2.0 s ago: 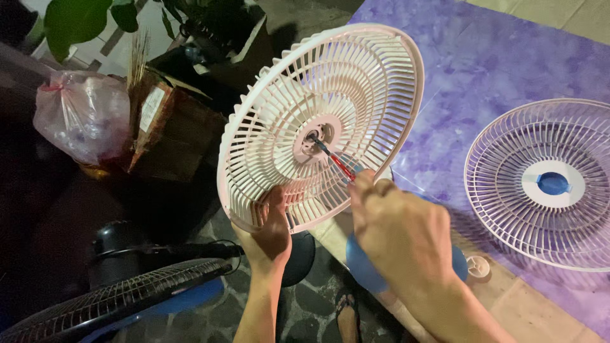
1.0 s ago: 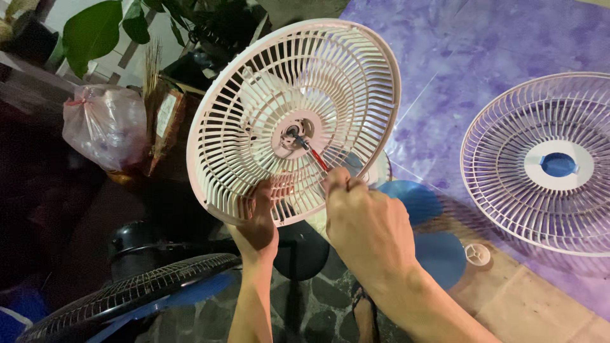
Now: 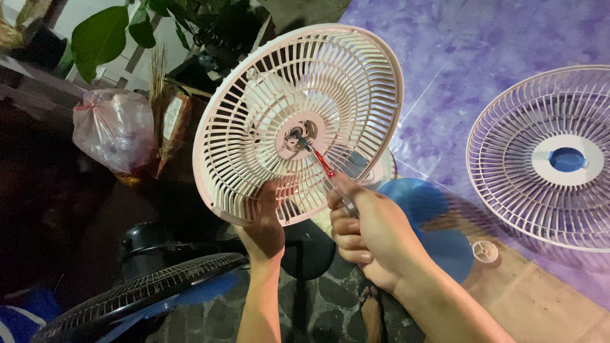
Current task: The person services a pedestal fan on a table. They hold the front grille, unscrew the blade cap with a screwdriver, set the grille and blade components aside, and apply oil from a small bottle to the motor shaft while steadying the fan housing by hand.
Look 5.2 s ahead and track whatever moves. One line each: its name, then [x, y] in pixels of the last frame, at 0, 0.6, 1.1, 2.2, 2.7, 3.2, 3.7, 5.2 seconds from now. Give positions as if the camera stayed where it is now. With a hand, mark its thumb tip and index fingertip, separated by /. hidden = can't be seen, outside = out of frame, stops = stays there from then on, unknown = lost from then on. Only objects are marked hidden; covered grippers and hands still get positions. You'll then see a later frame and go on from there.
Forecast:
red and clear screwdriver: [333, 176] [335, 170] [338, 170] [344, 173] [343, 171] [339, 166] [341, 156] [330, 170]
right hand: [346, 178]/[337, 202] [341, 176]/[336, 203] [340, 182]/[353, 179] [356, 185]/[354, 190] [354, 180]/[353, 185] [347, 176]/[353, 182] [351, 158]/[364, 177] [333, 192]/[345, 181]

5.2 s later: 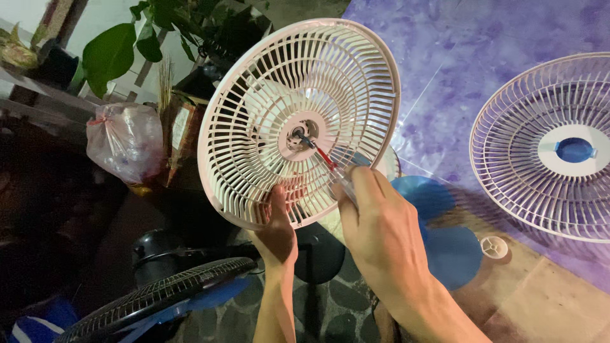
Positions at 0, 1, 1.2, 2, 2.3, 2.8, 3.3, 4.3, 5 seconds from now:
right hand: [338, 191]/[350, 180] [350, 182]/[362, 177] [348, 188]/[357, 183] [345, 185]/[363, 192] [343, 190]/[362, 199] [341, 191]/[356, 194] [336, 183]/[359, 187] [340, 187]/[356, 191] [354, 173]/[361, 213]

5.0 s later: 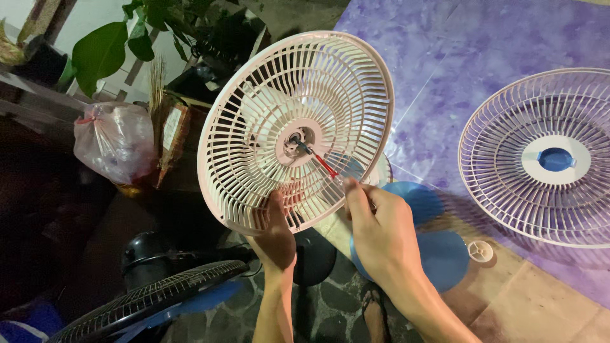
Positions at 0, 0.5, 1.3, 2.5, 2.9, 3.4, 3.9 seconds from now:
pale pink rear fan grille: [296, 138] [296, 138] [298, 137] [296, 137] [308, 142] [300, 147] [299, 146]
left hand: [275, 195]/[269, 184] [276, 196]/[266, 182] [277, 195]/[269, 185] [277, 195]/[271, 185] [283, 199]/[279, 192] [276, 199]/[272, 192] [272, 199]/[269, 190]
right hand: [349, 180]/[356, 219] [338, 193]/[356, 209] [344, 180]/[356, 206] [331, 193]/[351, 192] [352, 179]/[366, 194] [348, 185]/[357, 197] [345, 192]/[354, 203]

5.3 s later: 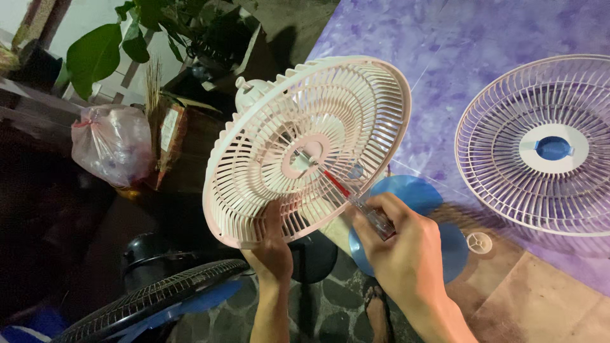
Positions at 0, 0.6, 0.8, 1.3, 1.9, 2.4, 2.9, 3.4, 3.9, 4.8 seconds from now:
pale pink rear fan grille: [307, 153] [374, 215] [387, 215] [347, 177] [303, 140] [430, 253] [432, 237] [436, 213] stops
red and clear screwdriver: [352, 198] [358, 199] [359, 199] [390, 207] [346, 190] [462, 291] [465, 263] [474, 238] [462, 236] [460, 234]
left hand: [274, 205]/[271, 195] [294, 231]/[285, 215] [294, 249]/[289, 224] [306, 239]/[302, 222] [276, 210]/[262, 194] [377, 285]/[360, 260] [395, 266]/[390, 258] [409, 251]/[393, 235] [415, 252]/[402, 238] [421, 257]/[410, 242]
right hand: [353, 214]/[368, 207] [389, 216]/[377, 211] [404, 217]/[385, 212] [406, 214]/[400, 226] [350, 201]/[358, 190] [470, 292]/[482, 288] [474, 277]/[502, 286] [481, 248]/[508, 252] [461, 246]/[500, 266] [457, 247]/[495, 258]

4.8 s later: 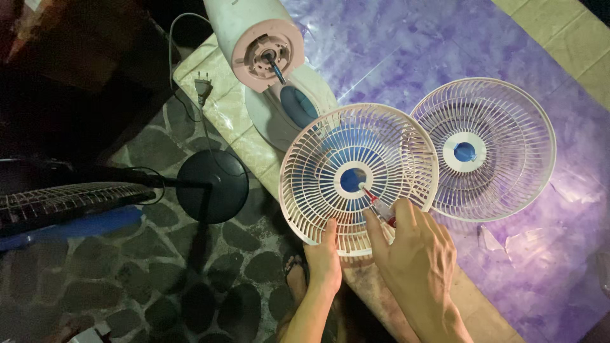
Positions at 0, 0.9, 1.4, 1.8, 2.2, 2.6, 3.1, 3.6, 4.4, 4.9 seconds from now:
right hand: [372, 213]/[395, 225] [380, 219]/[393, 222] [378, 214]/[397, 226] [374, 216]/[396, 233] [382, 218]/[394, 216] [381, 213]/[398, 211] [377, 212]/[392, 229] [375, 217]/[390, 223] [379, 206]/[394, 224] [382, 217]/[392, 206]

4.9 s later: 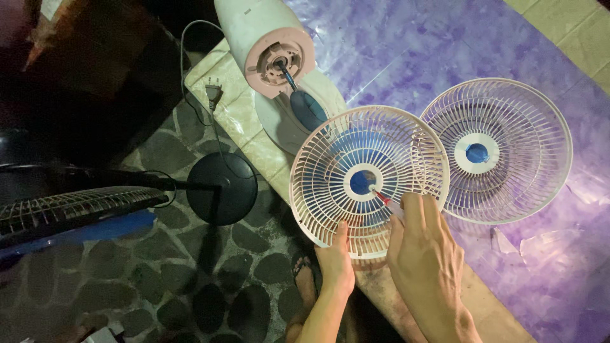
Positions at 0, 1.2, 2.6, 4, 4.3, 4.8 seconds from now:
pale pink rear fan grille: [368, 182] [368, 182] [369, 183] [368, 178] [371, 168] [366, 160]
red and clear screwdriver: [390, 204] [382, 198] [390, 194] [439, 246] [433, 235] [423, 226]
left hand: [344, 212]/[335, 201] [344, 213]/[336, 201] [344, 207]/[335, 195] [342, 204]/[335, 192] [344, 200]/[336, 188] [338, 196]/[346, 190]
right hand: [394, 220]/[404, 209] [390, 225]/[387, 202] [373, 190]/[392, 194] [421, 235]/[429, 228] [414, 225]/[423, 216] [406, 220]/[410, 206]

